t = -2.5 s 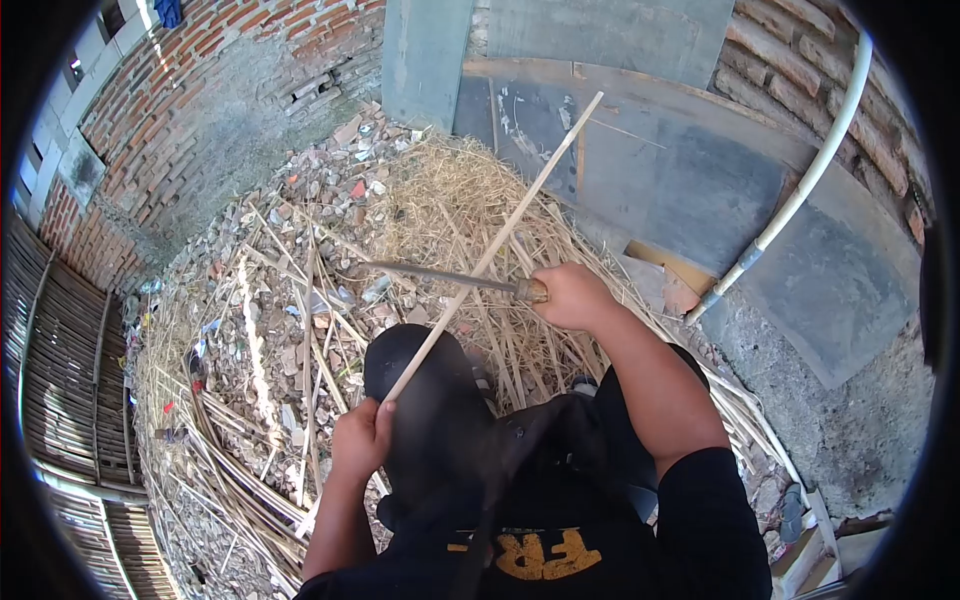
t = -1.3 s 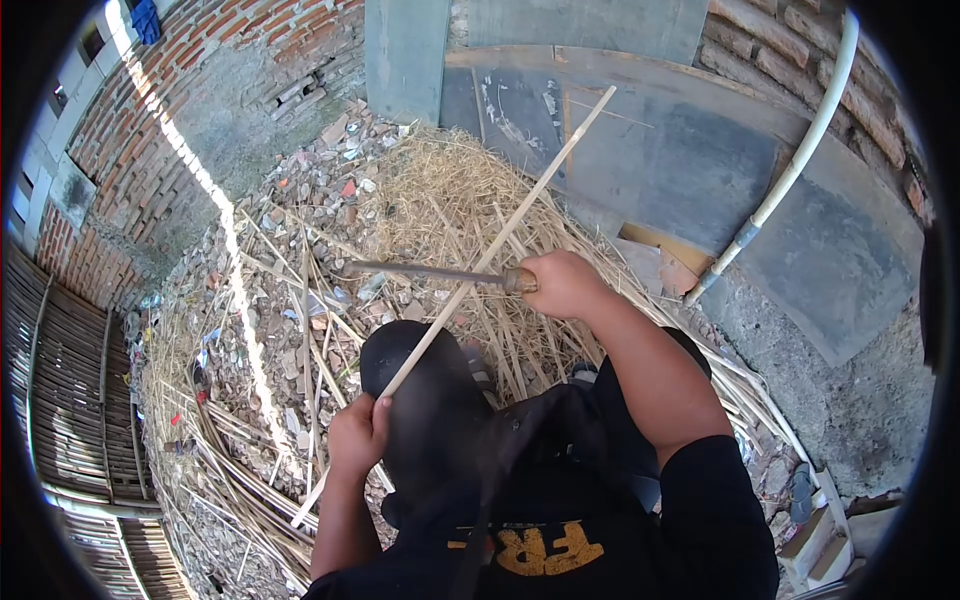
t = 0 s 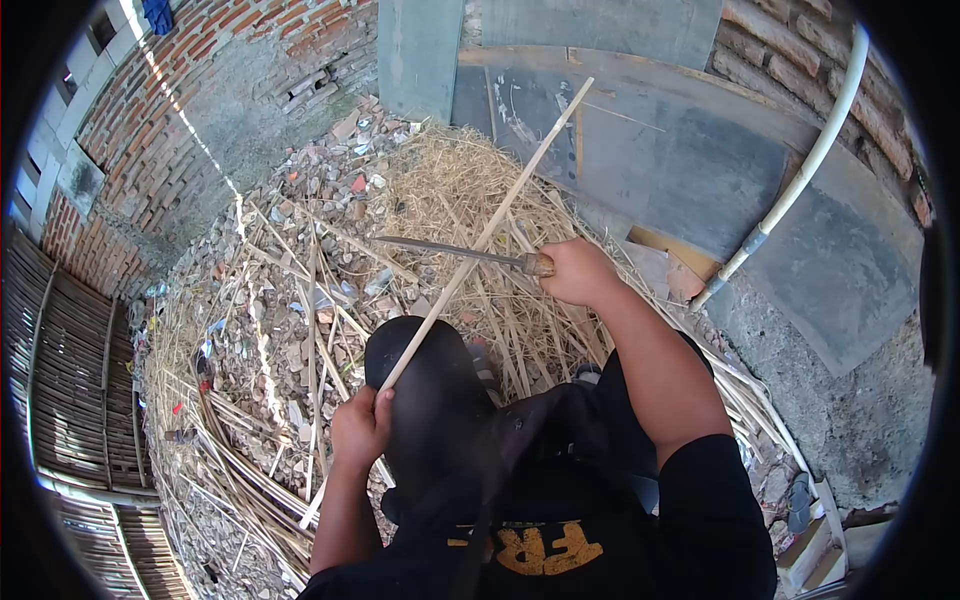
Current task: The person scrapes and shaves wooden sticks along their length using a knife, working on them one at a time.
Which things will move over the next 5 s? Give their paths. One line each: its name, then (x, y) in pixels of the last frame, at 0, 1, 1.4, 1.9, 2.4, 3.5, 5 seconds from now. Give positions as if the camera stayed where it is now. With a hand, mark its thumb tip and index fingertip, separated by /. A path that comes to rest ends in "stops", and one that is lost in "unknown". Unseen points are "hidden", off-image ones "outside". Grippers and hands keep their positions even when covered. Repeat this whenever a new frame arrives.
long thin wooden stick: (456, 280) (453, 279) (455, 269) (458, 273) (460, 270) (485, 296) (461, 312)
long knife with wooden handle: (465, 252) (466, 258) (454, 263) (463, 256) (500, 201) (425, 282) (453, 300)
left hand: (388, 391)/(374, 410) (388, 388)/(375, 409) (387, 391)/(374, 412) (388, 389)/(374, 409) (389, 391)/(374, 410) (397, 399)/(375, 412) (387, 415)/(373, 416)
right hand: (547, 282)/(545, 266) (548, 279)/(545, 270) (542, 284)/(540, 270) (546, 286)/(547, 272) (563, 257)/(568, 244) (529, 290)/(524, 271) (544, 304)/(542, 289)

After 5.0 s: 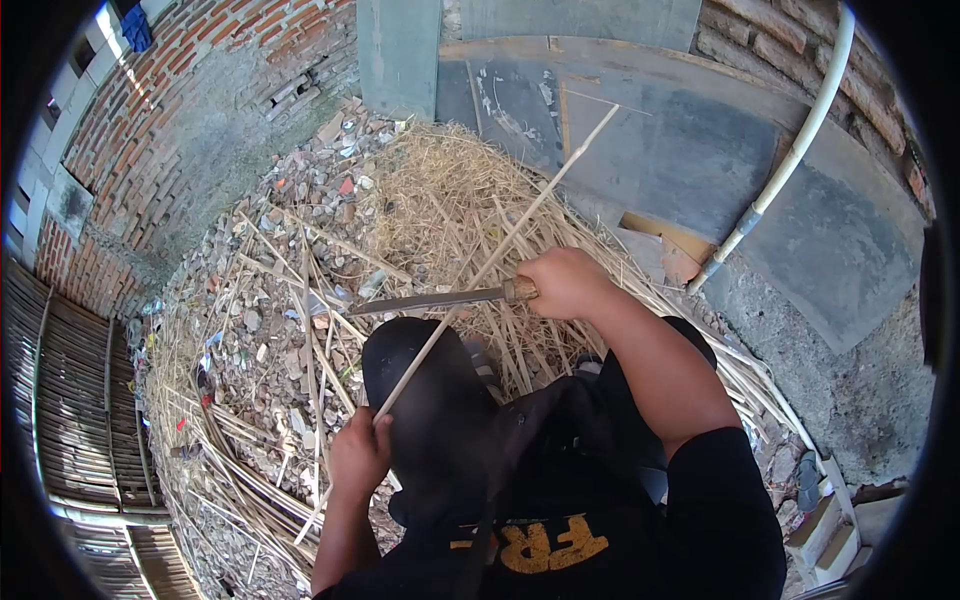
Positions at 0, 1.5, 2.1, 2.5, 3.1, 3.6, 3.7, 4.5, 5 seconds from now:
long thin wooden stick: (454, 310) (449, 284) (452, 276) (449, 284) (448, 279) (446, 287) (447, 279) (458, 280) (467, 293)
long knife with wooden handle: (446, 298) (468, 225) (454, 238) (474, 217) (469, 217) (439, 263) (436, 262) (435, 281) (439, 305)
right hand: (538, 297)/(535, 281) (540, 265)/(543, 253) (536, 277)/(535, 260) (545, 256)/(549, 246) (544, 259)/(546, 249) (529, 282)/(532, 271) (526, 287)/(529, 275) (532, 283)/(530, 270) (537, 293)/(536, 282)

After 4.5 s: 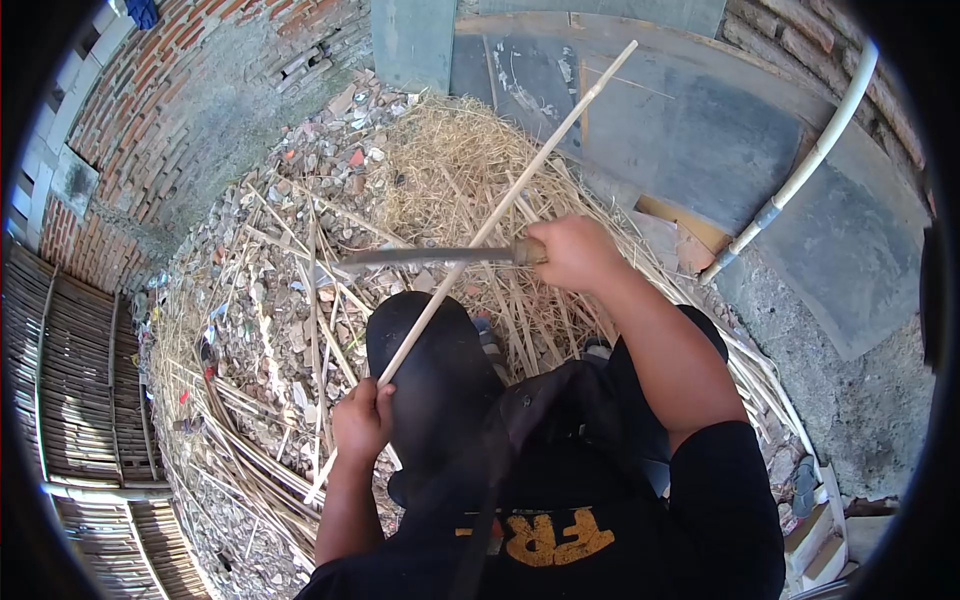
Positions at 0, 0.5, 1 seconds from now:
long knife with wooden handle: (444, 255) (448, 281) (448, 266)

